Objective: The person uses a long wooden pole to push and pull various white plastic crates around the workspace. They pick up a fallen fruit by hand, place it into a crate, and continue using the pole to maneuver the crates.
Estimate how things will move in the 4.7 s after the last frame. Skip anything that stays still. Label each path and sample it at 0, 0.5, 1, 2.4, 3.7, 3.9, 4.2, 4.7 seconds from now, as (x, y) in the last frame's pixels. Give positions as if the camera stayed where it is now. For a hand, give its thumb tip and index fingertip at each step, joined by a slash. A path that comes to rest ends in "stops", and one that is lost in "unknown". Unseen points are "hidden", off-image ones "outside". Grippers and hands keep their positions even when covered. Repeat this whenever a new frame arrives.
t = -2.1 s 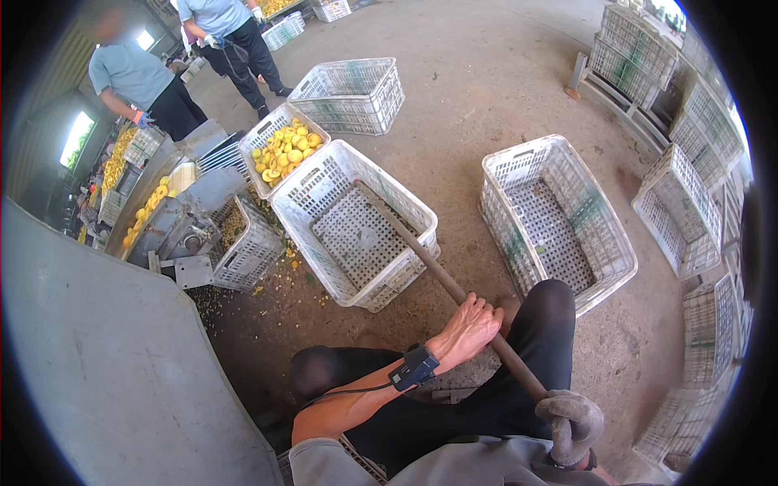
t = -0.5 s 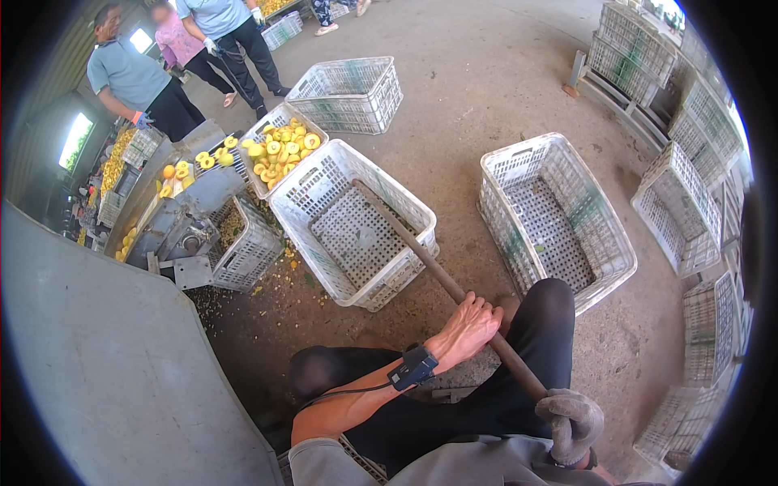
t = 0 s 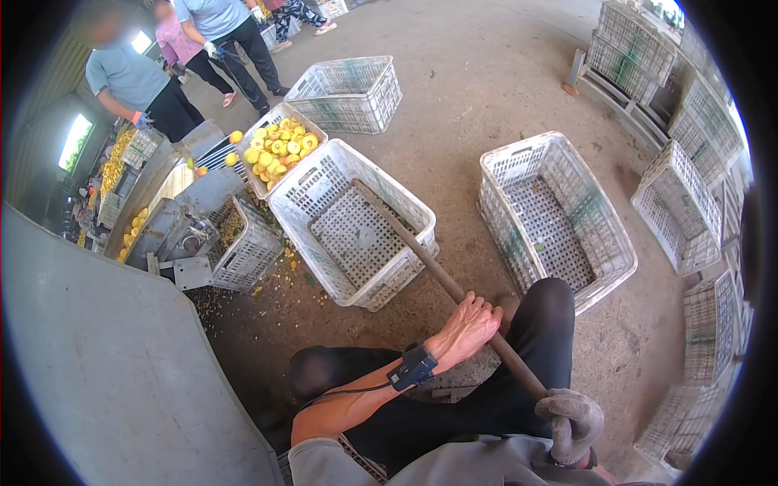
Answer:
long wooden pole: (459, 296) (458, 295) (459, 296) (465, 294) (482, 299) (481, 299) (480, 300) (464, 295)

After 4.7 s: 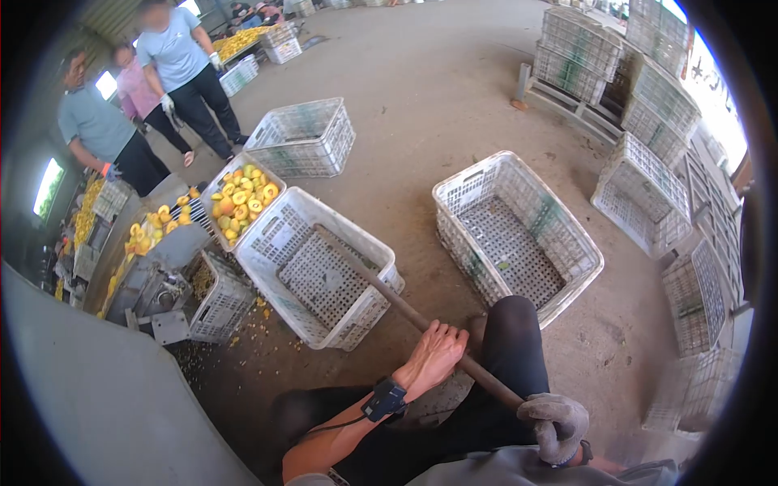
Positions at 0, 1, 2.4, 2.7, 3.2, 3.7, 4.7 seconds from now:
long wooden pole: (423, 324) (418, 327) (401, 342) (401, 341) (353, 304) (284, 252) (398, 249)
white plastic crate with label: (319, 270) (319, 270) (316, 269) (316, 270) (295, 255) (257, 231) (260, 224)
left hand: (449, 354)/(456, 342) (454, 351)/(454, 341) (441, 365)/(442, 355) (439, 364)/(443, 353) (385, 321)/(387, 305) (331, 292)/(324, 283) (377, 266)/(350, 231)
right hand: (541, 418)/(532, 412) (536, 418)/(529, 414) (512, 425)/(509, 395) (514, 426)/(512, 398) (449, 375)/(440, 349) (335, 269)/(333, 258) (557, 310)/(549, 266)

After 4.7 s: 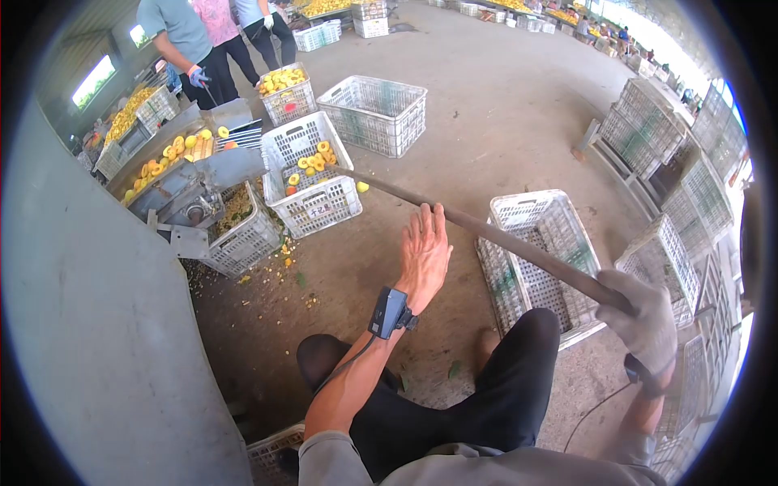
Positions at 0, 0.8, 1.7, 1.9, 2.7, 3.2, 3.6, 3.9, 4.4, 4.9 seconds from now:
long wooden pole: (486, 232) (548, 256) (518, 228) (556, 247) (553, 259) (523, 223) (482, 234) (491, 229) (563, 238) (643, 280)
yellow-green fruit: (362, 186) (362, 186) (379, 203) (396, 233) (388, 260) (388, 260) (390, 256) (391, 263) (334, 139) hidden
left hand: (445, 245)/(436, 205) (478, 224)/(480, 202) (467, 233)/(462, 216) (501, 254)/(495, 236) (517, 276)/(508, 236) (393, 298)/(382, 291) (393, 267)/(382, 253) (394, 271)/(382, 260) (363, 196)/(344, 173) (610, 287)/(622, 261)
right hand: (603, 315)/(606, 280) (699, 373)/(710, 348) (650, 255)/(656, 237) (737, 241)/(736, 217) (699, 233)/(695, 191) (614, 207)/(592, 184) (604, 202)/(583, 190) (609, 209)/(590, 194) (665, 233)/(654, 211) unknown

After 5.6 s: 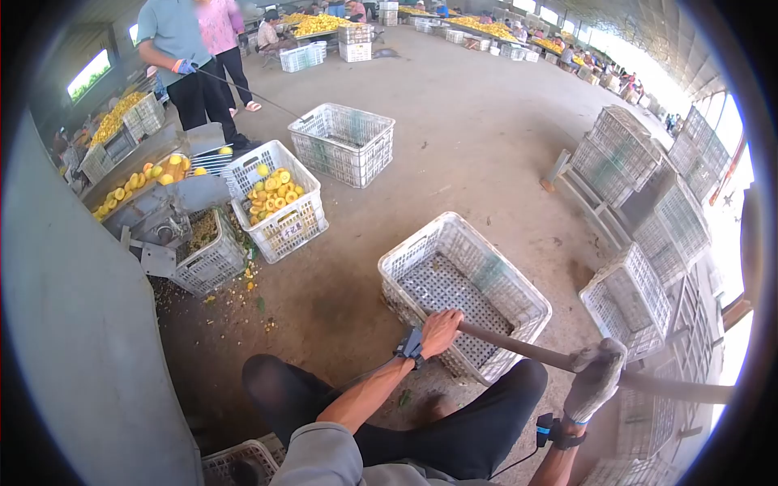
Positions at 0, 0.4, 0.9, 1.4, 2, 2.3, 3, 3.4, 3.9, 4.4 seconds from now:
long wooden pole: (553, 358) (520, 354) (417, 329) (431, 337) (454, 376) (446, 350) (433, 297) (445, 305) (437, 305) (425, 305)
white crate with green stains: (462, 295) (385, 283) (324, 276) (325, 275) (335, 282) (329, 275) (322, 273) stops
left hand: (457, 333)/(457, 321) (377, 325)/(377, 314) (352, 319)/(352, 298) (399, 332)/(403, 321) (411, 360)/(422, 350) (413, 334)/(417, 325) (405, 276)/(401, 270) (415, 278)/(409, 274) (416, 281)/(408, 281) (411, 284)/(406, 281)
right hand: (619, 357)/(603, 346) (531, 336)/(513, 329) (439, 323)/(427, 317) (464, 349)/(460, 333) (511, 407)/(503, 394) (522, 378)/(507, 363) (634, 332)/(594, 319) (640, 338)/(608, 330) (636, 345)/(610, 341) (631, 341)/(605, 345)

